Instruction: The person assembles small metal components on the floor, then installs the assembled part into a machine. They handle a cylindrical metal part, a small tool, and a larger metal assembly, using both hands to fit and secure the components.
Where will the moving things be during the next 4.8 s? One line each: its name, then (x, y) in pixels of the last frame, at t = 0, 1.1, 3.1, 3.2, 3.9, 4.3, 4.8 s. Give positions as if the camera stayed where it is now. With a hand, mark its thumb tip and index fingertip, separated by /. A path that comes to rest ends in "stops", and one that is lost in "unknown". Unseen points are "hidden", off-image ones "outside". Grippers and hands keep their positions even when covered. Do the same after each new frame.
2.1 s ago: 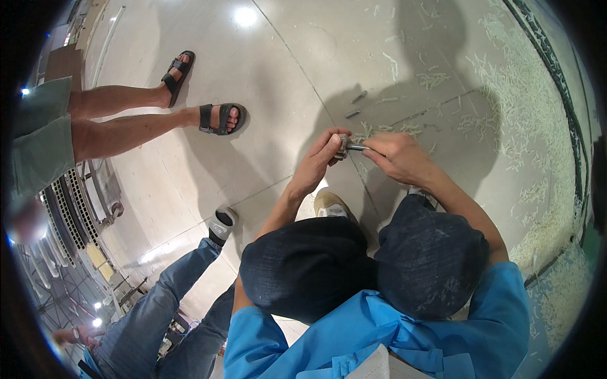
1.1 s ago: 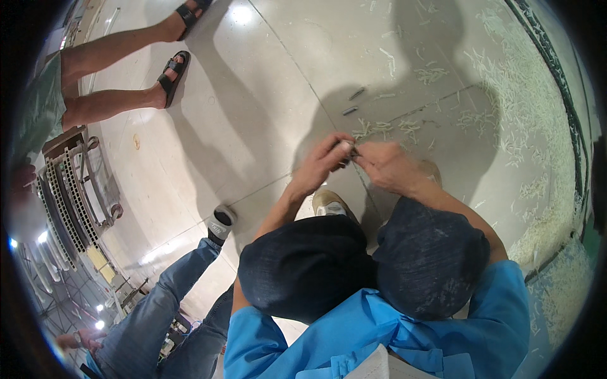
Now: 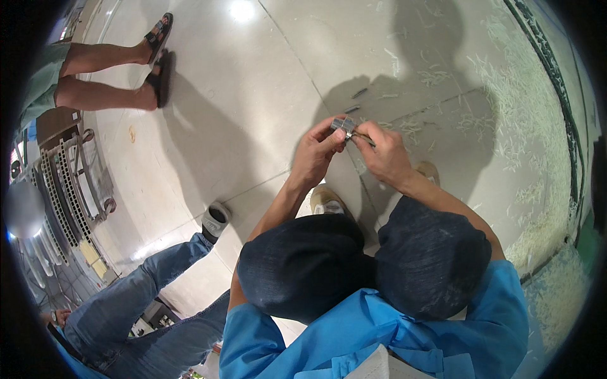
cylindrical metal cutter head with shank: (346, 129) (347, 131) (361, 135) (364, 131) (361, 122) hidden hidden
left hand: (342, 130)/(348, 121) (357, 144)/(343, 118) (295, 121)/(324, 109) (302, 120)/(322, 109) (316, 132)/(328, 124) (290, 86)/(297, 71) (348, 105)/(344, 101)
right hand: (356, 138)/(360, 133) (349, 141)/(347, 123) (355, 163)/(342, 130) (357, 158)/(350, 122) (373, 128)/(372, 94) (371, 107)/(369, 93) (377, 91)/(373, 87)

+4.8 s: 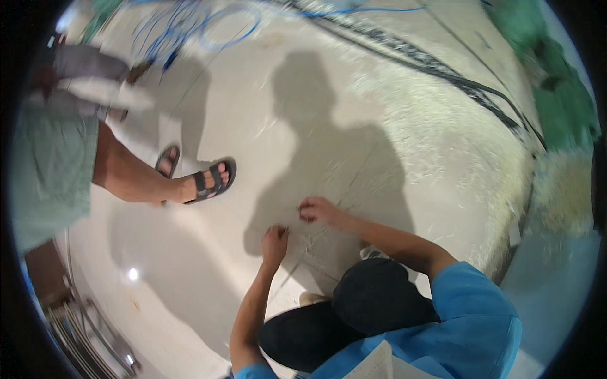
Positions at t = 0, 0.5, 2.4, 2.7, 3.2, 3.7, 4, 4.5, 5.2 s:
left hand: (289, 231)/(285, 228) (435, 233)/(428, 233) (486, 14)/(481, 27) (450, 16)/(442, 33) (492, 105)/(467, 147) (488, 136)/(443, 181) (498, 141)/(471, 178) (499, 145)/(478, 181) (498, 143)/(477, 177)
right hand: (302, 211)/(298, 208) (450, 233)/(433, 203) unknown

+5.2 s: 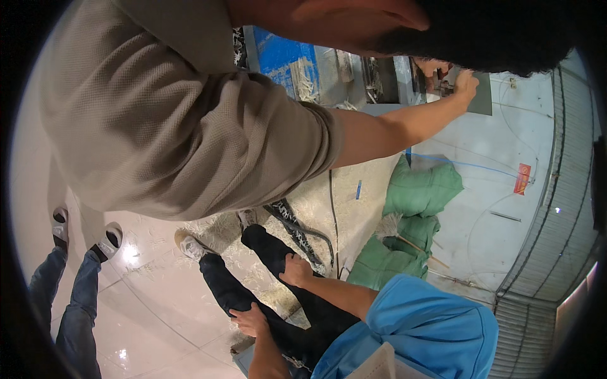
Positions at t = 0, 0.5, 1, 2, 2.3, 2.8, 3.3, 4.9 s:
right hand: (282, 275)/(293, 257) (282, 274)/(292, 254) (371, 202)/(363, 203) (434, 125)/(433, 115) (360, 223)/(358, 220) (281, 283)/(295, 262) (283, 278)/(294, 258) (282, 277)/(292, 258)

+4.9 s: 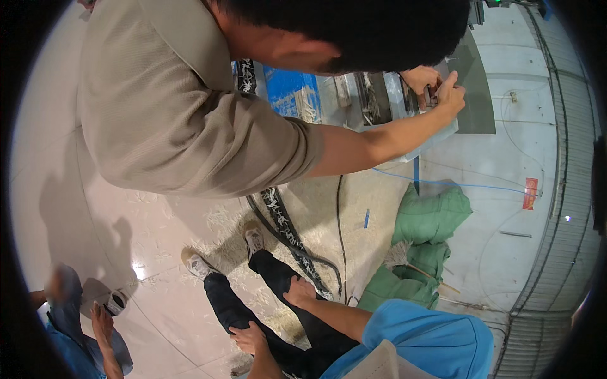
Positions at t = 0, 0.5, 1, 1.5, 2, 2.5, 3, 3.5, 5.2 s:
left hand: (249, 326)/(229, 329) (245, 320)/(230, 326) (247, 321)/(230, 325) (250, 323)/(230, 326) (251, 324)/(231, 327) (253, 325)/(233, 329) (252, 326)/(231, 329) (251, 325)/(230, 328) (170, 308)/(174, 304)
right hand: (286, 295)/(297, 278) (285, 291)/(297, 277) (285, 291)/(297, 277) (286, 293)/(297, 279) (287, 296)/(298, 282) (287, 295)/(298, 281) (287, 292)/(297, 278) (287, 293)/(297, 279) (346, 201)/(333, 202)

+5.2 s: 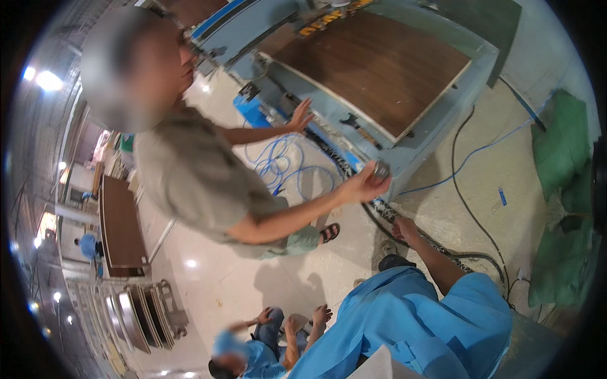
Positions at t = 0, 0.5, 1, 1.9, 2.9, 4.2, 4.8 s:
cylindrical metal cutter head with shank: (380, 171) (380, 219) (372, 169) (261, 139) (255, 102) (269, 93) (271, 92)
left hand: (324, 299)/(328, 299) (368, 228)/(377, 224) (329, 237)/(332, 236) (247, 126)/(254, 128) (243, 101)/(252, 103) (261, 101)/(262, 97) (261, 101)/(262, 97)
right hand: (396, 214)/(395, 218) (373, 224)/(372, 195) (357, 169)/(365, 158) (252, 137)/(256, 131) (245, 104)/(246, 94) (262, 98)/(260, 89) (259, 98)/(264, 89)

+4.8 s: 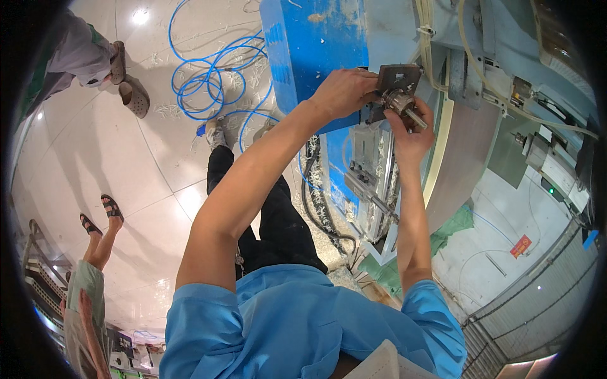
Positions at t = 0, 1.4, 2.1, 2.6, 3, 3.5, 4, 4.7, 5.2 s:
left hand: (374, 98)/(382, 87) (372, 97)/(381, 86) (372, 97)/(380, 86) (373, 98)/(383, 86) (383, 105)/(393, 86) (386, 104)/(390, 93) stops
right hand: (386, 110)/(409, 96) (385, 113)/(409, 99) (382, 112)/(406, 101) (382, 109)/(406, 98) (390, 111)/(411, 96) (400, 126)/(414, 96) (394, 110)/(412, 115) (400, 111)/(417, 105) (390, 111)/(421, 98)

